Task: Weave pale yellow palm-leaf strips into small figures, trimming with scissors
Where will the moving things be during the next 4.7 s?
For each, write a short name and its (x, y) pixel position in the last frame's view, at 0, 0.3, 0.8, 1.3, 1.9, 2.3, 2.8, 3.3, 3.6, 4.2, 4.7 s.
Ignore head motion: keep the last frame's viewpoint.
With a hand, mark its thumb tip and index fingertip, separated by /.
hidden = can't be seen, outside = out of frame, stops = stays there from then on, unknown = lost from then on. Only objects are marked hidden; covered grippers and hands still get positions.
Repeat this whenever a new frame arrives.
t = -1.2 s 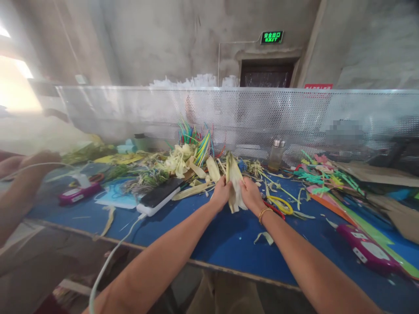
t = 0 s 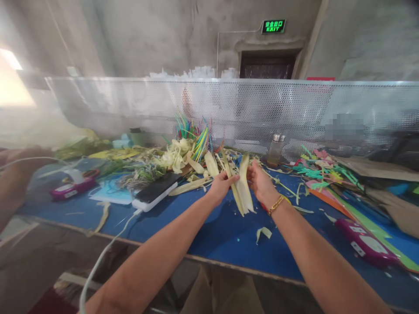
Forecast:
pale yellow palm leaf: (245, 183) (228, 180) (249, 174) (252, 177) (244, 187) (252, 183) (244, 168) (251, 168) (254, 168) (237, 181) (242, 185)
folded pale yellow palm leaf: (232, 181) (220, 178) (224, 178) (205, 176) (203, 179) stops
left hand: (242, 178)/(239, 178) (221, 167)/(221, 169) (222, 167)/(221, 169) (224, 168)/(211, 160) (249, 196)/(244, 199) (249, 198)/(248, 201) (242, 187)/(243, 188) (245, 190)/(245, 192) (252, 197)/(253, 193) (242, 182)/(236, 185) (241, 184)/(236, 188)
right hand: (248, 165)/(244, 172) (249, 169)/(246, 173) (247, 171)/(247, 173) (251, 168)/(253, 170) (256, 164)/(258, 166) (271, 160)/(271, 165) (246, 169)/(246, 173) (245, 172)/(245, 175) (250, 170)/(247, 174) (236, 185)/(239, 180) (242, 186)/(242, 188)

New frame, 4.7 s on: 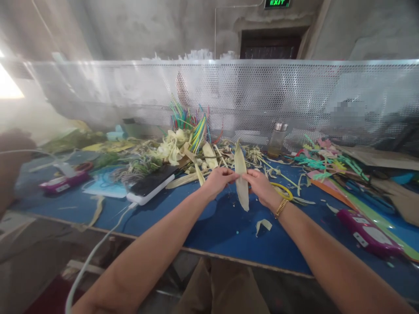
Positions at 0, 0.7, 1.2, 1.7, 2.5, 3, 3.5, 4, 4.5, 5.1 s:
pale yellow palm leaf: (242, 176) (240, 176) (241, 176) (241, 175) (240, 177) (249, 166) (277, 163) (242, 180) (241, 176) (241, 176)
left hand: (240, 176)/(235, 180) (242, 177)/(235, 182) (243, 176)/(235, 181) (242, 176)/(236, 179) (243, 177)/(235, 180) (235, 166)/(232, 170) (194, 146)/(190, 150) (244, 176)/(238, 175) stops
right hand: (241, 177)/(241, 180) (239, 178)/(240, 179) (240, 177)/(242, 179) (240, 178)/(240, 179) (240, 178)/(240, 179) (245, 171)/(248, 173) (269, 162)/(274, 165) (239, 178)/(242, 173) (242, 175)/(244, 178) (241, 177)/(242, 180)

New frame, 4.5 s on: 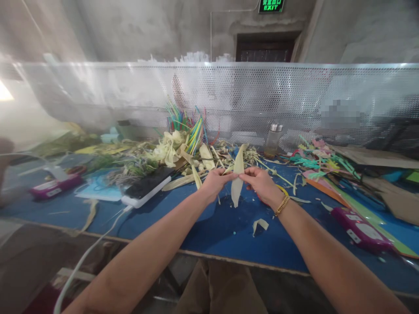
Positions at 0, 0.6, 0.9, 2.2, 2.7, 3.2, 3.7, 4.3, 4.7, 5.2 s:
pale yellow palm leaf: (238, 176) (238, 177) (239, 176) (237, 178) (236, 179) (236, 179) (265, 162) (233, 179) (233, 189) (257, 170)
left hand: (240, 175)/(233, 179) (240, 176)/(233, 179) (240, 177)/(235, 179) (239, 180)/(235, 178) (239, 181)/(235, 179) (233, 175)/(231, 173) (202, 154)/(202, 154) (233, 174)/(238, 174) (243, 182)/(240, 186) (241, 187)/(242, 191)
right hand: (238, 176)/(241, 178) (238, 178)/(239, 180) (239, 176)/(243, 180) (237, 178)/(239, 178) (236, 178)/(240, 181) (243, 175)/(246, 176) (259, 165)/(263, 167) (236, 178)/(240, 179) (235, 173)/(233, 182) (274, 152)/(272, 160)

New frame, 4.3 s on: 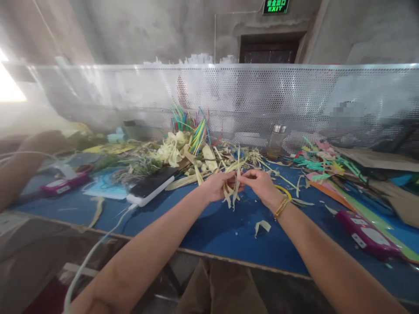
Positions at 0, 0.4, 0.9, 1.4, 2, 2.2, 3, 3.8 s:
pale yellow palm leaf: (235, 180) (235, 190) (260, 171) (257, 173) (257, 171) (255, 168) (241, 179) (240, 178)
left hand: (235, 175)/(240, 175) (245, 182)/(243, 187) (244, 188)/(244, 192) (245, 176)/(255, 184) (250, 189)/(256, 193) (248, 188)/(250, 191) (242, 181)/(250, 184) (242, 180)/(251, 183)
right hand: (238, 179)/(242, 180) (237, 174)/(235, 182) (277, 153)/(275, 161) (267, 153)/(264, 165) (268, 154)/(265, 162) (261, 155)/(255, 162) (242, 175)/(245, 179) (240, 178)/(247, 180)

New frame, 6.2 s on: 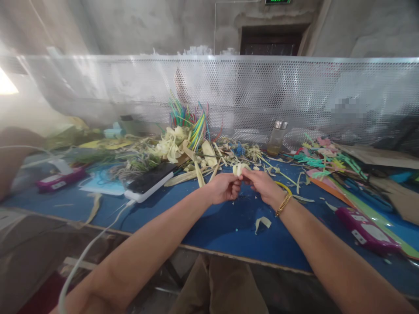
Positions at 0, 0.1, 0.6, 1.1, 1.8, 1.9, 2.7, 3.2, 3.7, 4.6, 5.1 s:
pale yellow palm leaf: (240, 171) (240, 171) (244, 174) (253, 167) (250, 170) (253, 171) (234, 176) (242, 176) (243, 176) (241, 174) (251, 169)
left hand: (242, 180)/(241, 181) (242, 181)/(239, 181) (245, 184)/(240, 186) (241, 184)/(234, 185) (239, 182)/(231, 185) (240, 183)/(231, 186) (236, 184)/(235, 189) (230, 181)/(230, 187) (223, 181)/(223, 186) (216, 179)/(218, 183) (249, 174)/(250, 183)
right hand: (241, 169)/(241, 179) (240, 170)/(237, 181) (245, 166)/(242, 173) (257, 157)/(256, 163) (267, 155)/(269, 155) (274, 153)/(273, 154) (236, 179)/(233, 179) (252, 176)/(256, 186) (263, 177)/(266, 186) (263, 177)/(267, 188) (256, 171)/(254, 177)

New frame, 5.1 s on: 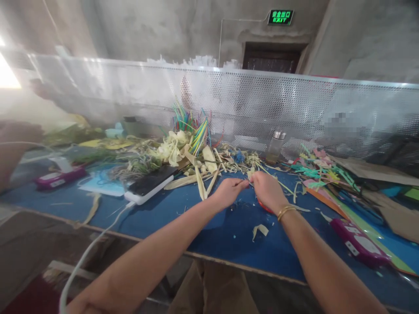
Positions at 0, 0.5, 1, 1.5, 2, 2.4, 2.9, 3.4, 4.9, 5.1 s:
pale yellow palm leaf: (250, 176) (243, 175) (239, 181) (240, 179) (247, 172) (246, 175) (249, 176) (244, 176) (230, 172) (229, 171)
left hand: (248, 181)/(249, 190) (243, 176)/(245, 176) (239, 175)/(240, 179) (245, 185)/(245, 188) (248, 183)/(247, 188) (242, 186)/(243, 191) (246, 183)/(244, 191) (239, 184)/(241, 186) (231, 178)/(230, 176) (230, 177)/(228, 176)
right hand: (256, 178)/(253, 185) (242, 177)/(240, 186) (247, 172)/(243, 183) (244, 178)/(241, 182) (245, 173)/(246, 176) (243, 173)/(246, 182) unknown

